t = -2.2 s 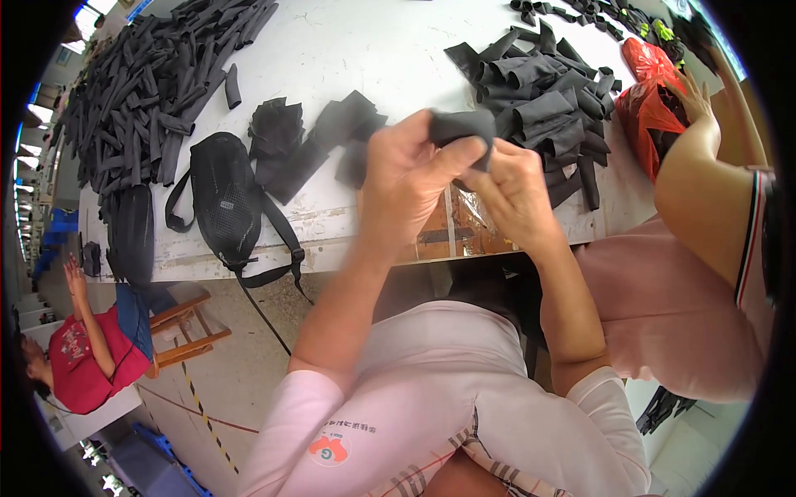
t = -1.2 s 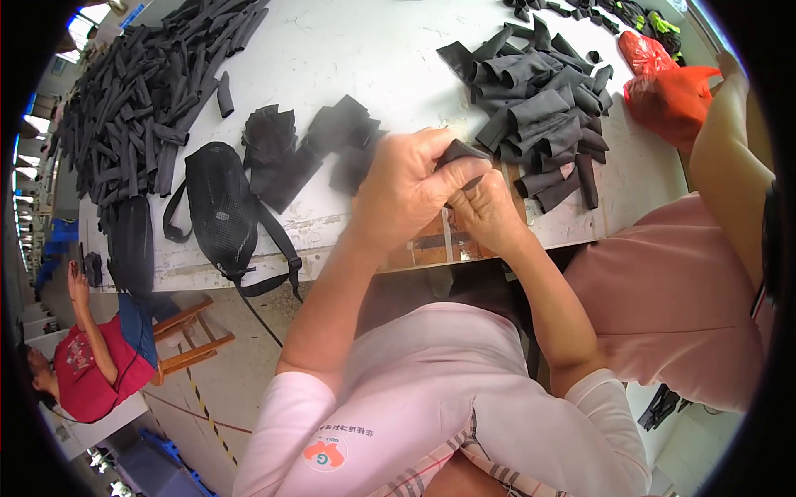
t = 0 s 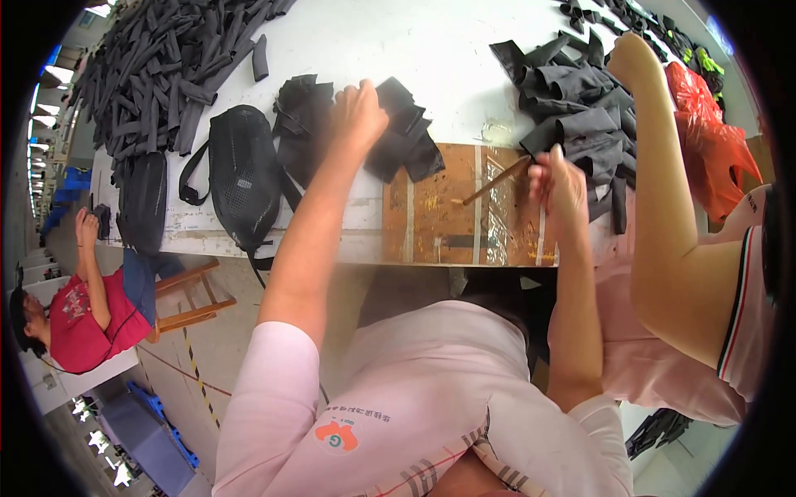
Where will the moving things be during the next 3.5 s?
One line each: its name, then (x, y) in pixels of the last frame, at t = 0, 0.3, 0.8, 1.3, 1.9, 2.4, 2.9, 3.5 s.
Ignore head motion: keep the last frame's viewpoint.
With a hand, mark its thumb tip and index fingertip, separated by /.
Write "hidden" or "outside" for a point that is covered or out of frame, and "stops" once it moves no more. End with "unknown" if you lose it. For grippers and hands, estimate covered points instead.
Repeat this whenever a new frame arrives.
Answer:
dark gray fabric sleeve: hidden (361, 111) (468, 243) (480, 288) (456, 229) (451, 225) (479, 248) (523, 167)
left hand: (375, 110)/(366, 92) (360, 108)/(354, 107) (461, 267)/(445, 224) (471, 270)/(475, 263) (456, 252)/(453, 252) (436, 237)/(432, 219) (477, 271)/(482, 236) (483, 161)/(544, 115)
right hand: (557, 146)/(537, 159) (500, 223)/(493, 232) (490, 237)/(488, 233) (486, 278)/(493, 272) (466, 255)/(474, 244) (464, 249)/(463, 258) (502, 250)/(500, 255) (549, 135)/(533, 169)

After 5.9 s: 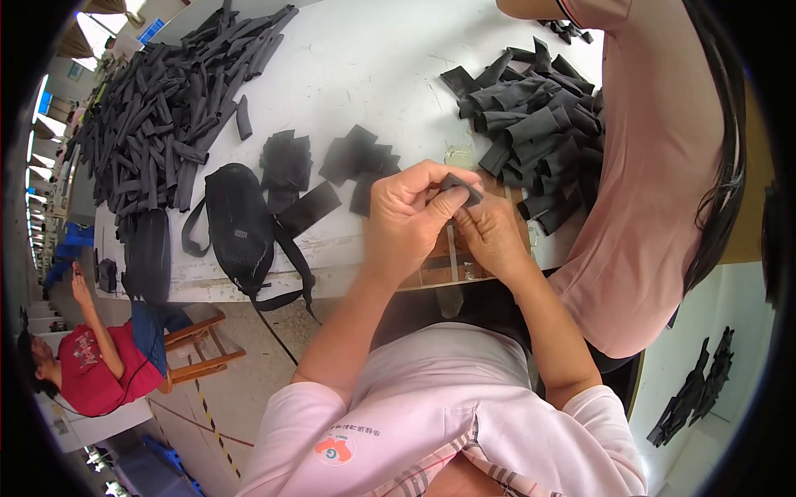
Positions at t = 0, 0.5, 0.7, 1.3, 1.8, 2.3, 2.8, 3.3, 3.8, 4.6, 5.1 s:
dark gray fabric sleeve: (459, 190) (430, 196) (441, 194) (521, 124) hidden hidden hidden hidden hidden hidden hidden
dark gray fabric sleeve: hidden hidden hidden hidden (365, 195) (339, 209) (358, 218) (368, 243) (376, 258) (391, 234) (414, 248)
left hand: (465, 193)/(476, 181) (387, 178)/(404, 170) (397, 180)/(411, 171) (338, 153)/(328, 152) (335, 199)/(324, 185) (330, 207)/(332, 187) (326, 204)/(338, 196) (352, 238)/(359, 232) (375, 253)/(373, 255) (382, 249)/(380, 234) (398, 243)/(399, 233)
right hand: (452, 210)/(450, 199) (439, 211)/(461, 214) (452, 210)/(470, 214) (506, 189)/(492, 197) (395, 231)/(374, 213) (352, 223)/(341, 208) (360, 194)/(360, 195) (372, 221)/(372, 215) (375, 253)/(379, 245) (406, 239)/(409, 254) (422, 242)/(432, 242)

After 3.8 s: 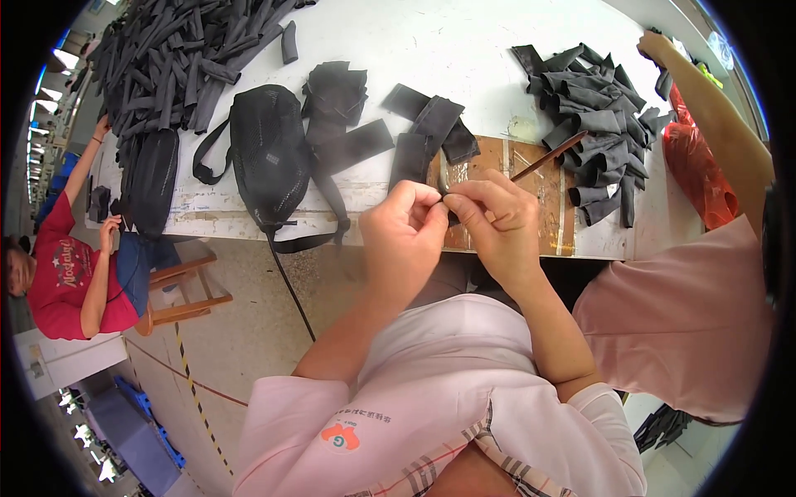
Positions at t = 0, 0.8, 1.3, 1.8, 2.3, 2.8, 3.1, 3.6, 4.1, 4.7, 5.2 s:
dark gray fabric sleeve: (448, 209) (467, 187) (502, 205) (536, 140) (532, 155) (530, 155) (525, 153) (541, 154) (520, 152) (533, 155) (520, 155)
left hand: (446, 203)/(444, 205) (455, 201)/(455, 184) (483, 197)/(491, 185) (512, 119)/(536, 108) (525, 145)/(522, 130) (512, 150)/(521, 135) (511, 146)/(505, 129) (535, 138)/(540, 142) (508, 147)/(509, 133) (554, 167)/(546, 159) (508, 124)/(519, 128)
right hand: (448, 204)/(454, 195) (482, 196)/(480, 212) (512, 201)/(521, 204) (558, 134)/(550, 154) (540, 146)/(529, 159) (526, 175)/(539, 170) (534, 176)/(538, 161) (534, 185)/(548, 153) (531, 172)/(538, 165) (523, 177)/(523, 172) (515, 180)/(528, 176)

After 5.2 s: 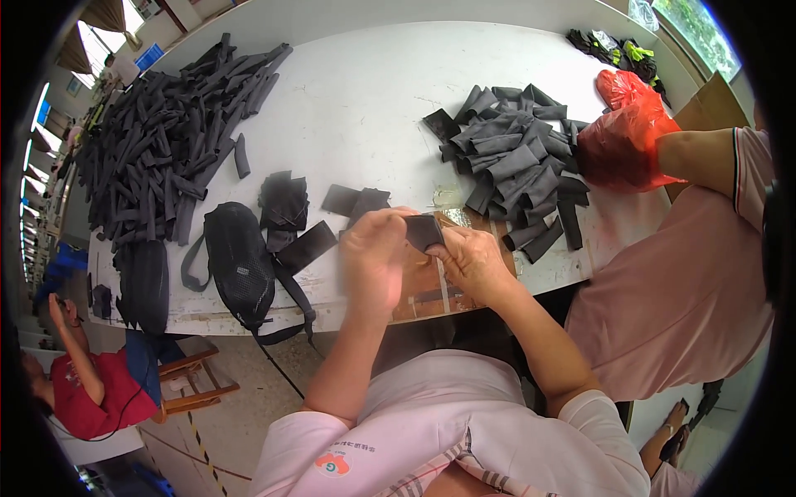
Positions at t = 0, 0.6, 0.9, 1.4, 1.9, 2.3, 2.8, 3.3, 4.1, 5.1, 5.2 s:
dark gray fabric sleeve: (424, 232) (504, 117) (492, 156) hidden hidden hidden hidden hidden hidden hidden hidden
dark gray fabric sleeve: (342, 200) (342, 200) (322, 189) (414, 269) (441, 275) (435, 280) (420, 281) (397, 264) (427, 287) (416, 316) (426, 245)
left hand: (392, 218)/(404, 217) (336, 191)/(317, 185) (313, 192)/(304, 195) (387, 280)/(384, 264) (407, 298)/(401, 289) (428, 290)/(428, 292) (409, 286)/(407, 286) (420, 291)/(413, 281) (421, 313)/(416, 286) (424, 280)/(433, 242) (402, 234)/(432, 193)
right hand: (429, 253)/(441, 245) (498, 161)/(475, 189) (454, 261)/(450, 276) (414, 276)/(412, 273) (434, 275)/(439, 271) (446, 286)/(450, 277) (420, 326)/(436, 283) (435, 292)/(436, 283) (436, 286)/(439, 296) (439, 267)/(442, 283) (439, 211)/(443, 241)

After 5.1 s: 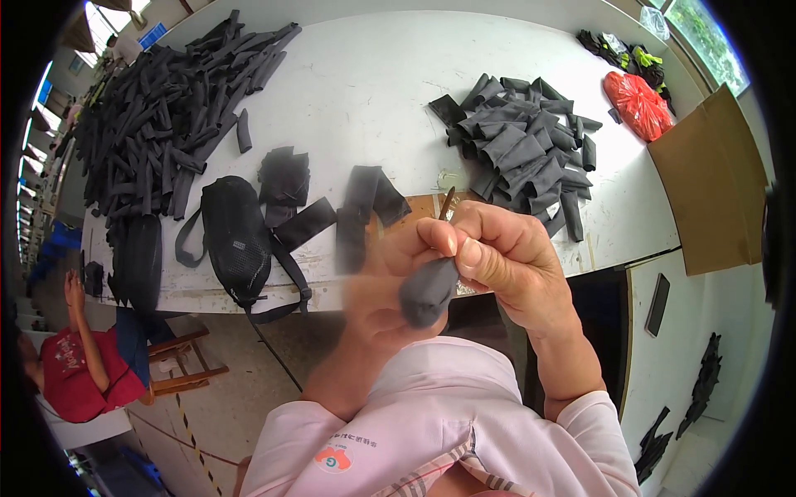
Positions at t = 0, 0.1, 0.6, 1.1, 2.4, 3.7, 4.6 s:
dark gray fabric sleeve: (428, 292) (442, 218) (458, 223) (450, 214) (427, 204) hidden hidden
dark gray fabric sleeve: (446, 111) (446, 111) (446, 111) (446, 111) (446, 111) (424, 281) (448, 323)
left hand: (437, 255)/(446, 217) (417, 206)/(448, 168) (446, 224)/(452, 204) (443, 215)/(441, 192) (384, 188)/(403, 184) (405, 280)/(386, 284) (441, 323)/(442, 320)
right hand: (456, 240)/(456, 258) (457, 184)/(458, 217) (452, 201)/(451, 221) (444, 209)/(441, 221) (431, 236)/(448, 232) (441, 293)/(460, 265) (453, 321)/(449, 304)

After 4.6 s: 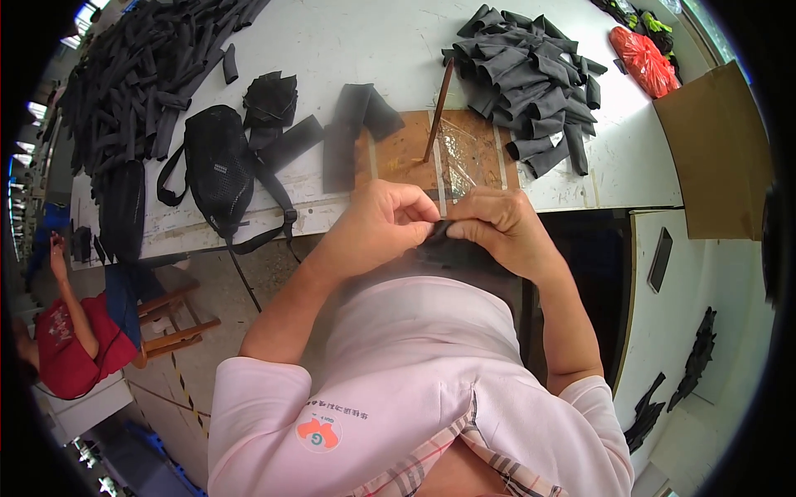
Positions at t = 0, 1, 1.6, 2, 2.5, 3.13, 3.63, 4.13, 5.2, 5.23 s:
dark gray fabric sleeve: (445, 242) (430, 192) (447, 171) (452, 174) (433, 114) (435, 59) (423, 86) (426, 88) (452, 96) (452, 93)
left hand: (437, 238)/(439, 235) (422, 187)/(423, 174) (440, 189)/(436, 166) (443, 189)/(440, 170) (408, 107)/(424, 95) (406, 59)/(432, 46) (409, 73)/(437, 58) (406, 92)/(425, 82) (436, 91)/(435, 81) (435, 93)/(434, 82)
right hand: (451, 236)/(447, 215) (449, 188)/(450, 197) (449, 193)/(463, 191) (466, 169)/(464, 180) (446, 93)/(439, 117) (454, 47)/(451, 76) (444, 59)/(453, 94) (444, 80)/(446, 112) (447, 95)/(448, 116) (451, 95)/(454, 112)

